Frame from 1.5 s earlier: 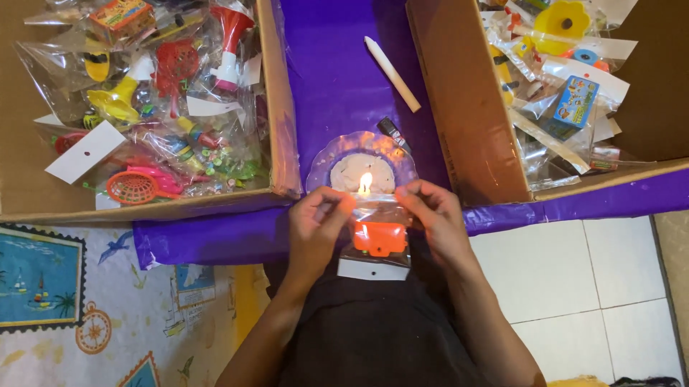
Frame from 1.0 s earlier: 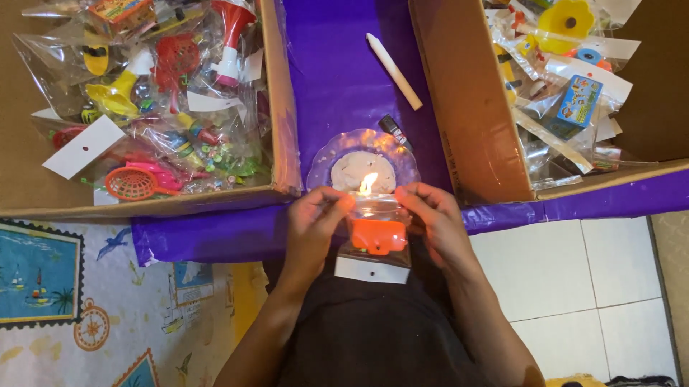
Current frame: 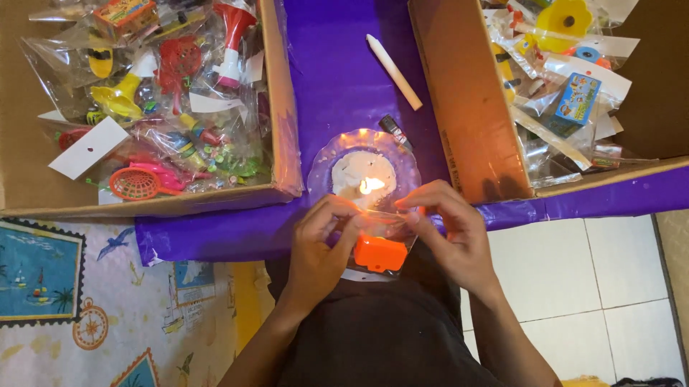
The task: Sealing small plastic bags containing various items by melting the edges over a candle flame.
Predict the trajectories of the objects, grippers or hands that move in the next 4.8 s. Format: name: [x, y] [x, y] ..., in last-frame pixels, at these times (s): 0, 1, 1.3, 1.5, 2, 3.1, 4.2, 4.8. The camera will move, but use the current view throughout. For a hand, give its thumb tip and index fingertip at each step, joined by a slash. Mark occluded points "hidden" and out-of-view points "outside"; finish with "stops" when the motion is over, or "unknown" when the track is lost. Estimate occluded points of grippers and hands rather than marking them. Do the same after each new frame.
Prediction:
clear plastic bag with orange toy camera: [379, 247] [379, 257] [366, 250] [353, 238] [362, 239] [371, 243] [385, 226] [398, 214]
left hand: [364, 216]/[361, 223] [371, 224]/[370, 228] [350, 212]/[352, 218] [339, 197]/[340, 204] [346, 199]/[348, 208] [354, 211]/[353, 213] [362, 214]/[363, 218] [372, 211]/[370, 215]
right hand: [406, 213]/[397, 203] [382, 216]/[381, 220] [394, 215]/[396, 221] [382, 201]/[383, 211] [395, 203]/[394, 214] [401, 210]/[401, 224] [399, 197]/[392, 204] [402, 175]/[399, 189]

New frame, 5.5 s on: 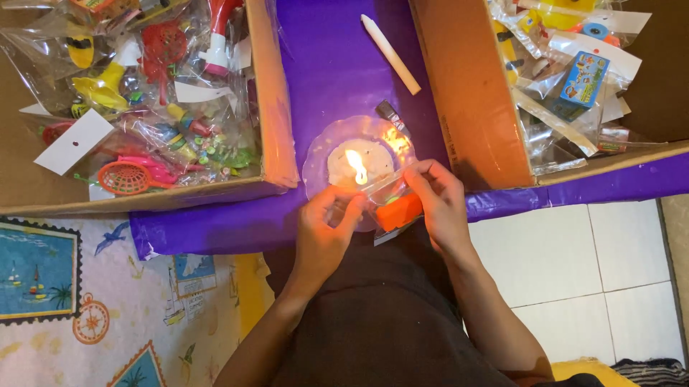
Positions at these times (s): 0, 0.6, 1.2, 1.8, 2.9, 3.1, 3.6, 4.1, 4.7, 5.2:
clear plastic bag with orange toy camera: [396, 207] [368, 219] [354, 220] [350, 220] [368, 218] [376, 225] [364, 226] [360, 224] [360, 243] [372, 241]
left hand: [363, 199]/[366, 199] [338, 190]/[340, 200] [333, 187]/[334, 194] [327, 186]/[329, 195] [328, 199]/[332, 209] [336, 209]/[341, 219] [321, 216]/[326, 226] [316, 220]/[320, 227] [359, 214]/[357, 219] [370, 215]/[369, 205]
right hand: [411, 170]/[405, 180] [394, 186]/[390, 193] [388, 192]/[385, 203] [383, 193]/[381, 204] [382, 174]/[381, 182] [390, 179]/[388, 187] [372, 186]/[373, 195] [362, 187]/[364, 192] [365, 223]/[365, 222] [369, 216]/[369, 220]

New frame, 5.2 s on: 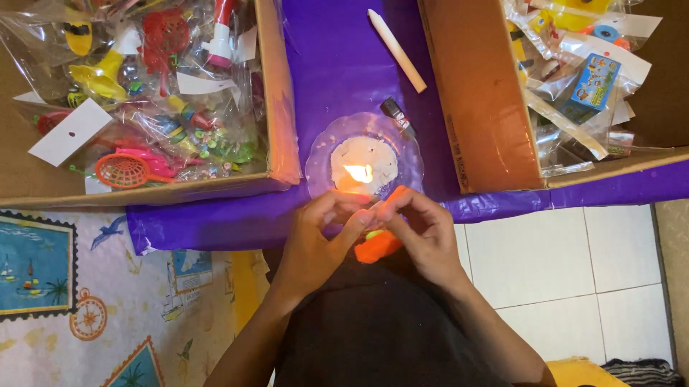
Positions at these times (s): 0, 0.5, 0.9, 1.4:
clear plastic bag with orange toy camera: [378, 241] [395, 218] [398, 205] [395, 202]
left hand: [376, 215]/[375, 204] [376, 209]/[377, 220] [369, 205]/[367, 215] [361, 200]/[360, 213]
right hand: [374, 216]/[374, 219] [394, 181]/[392, 193] [398, 161]/[397, 176] [396, 159]/[394, 171]

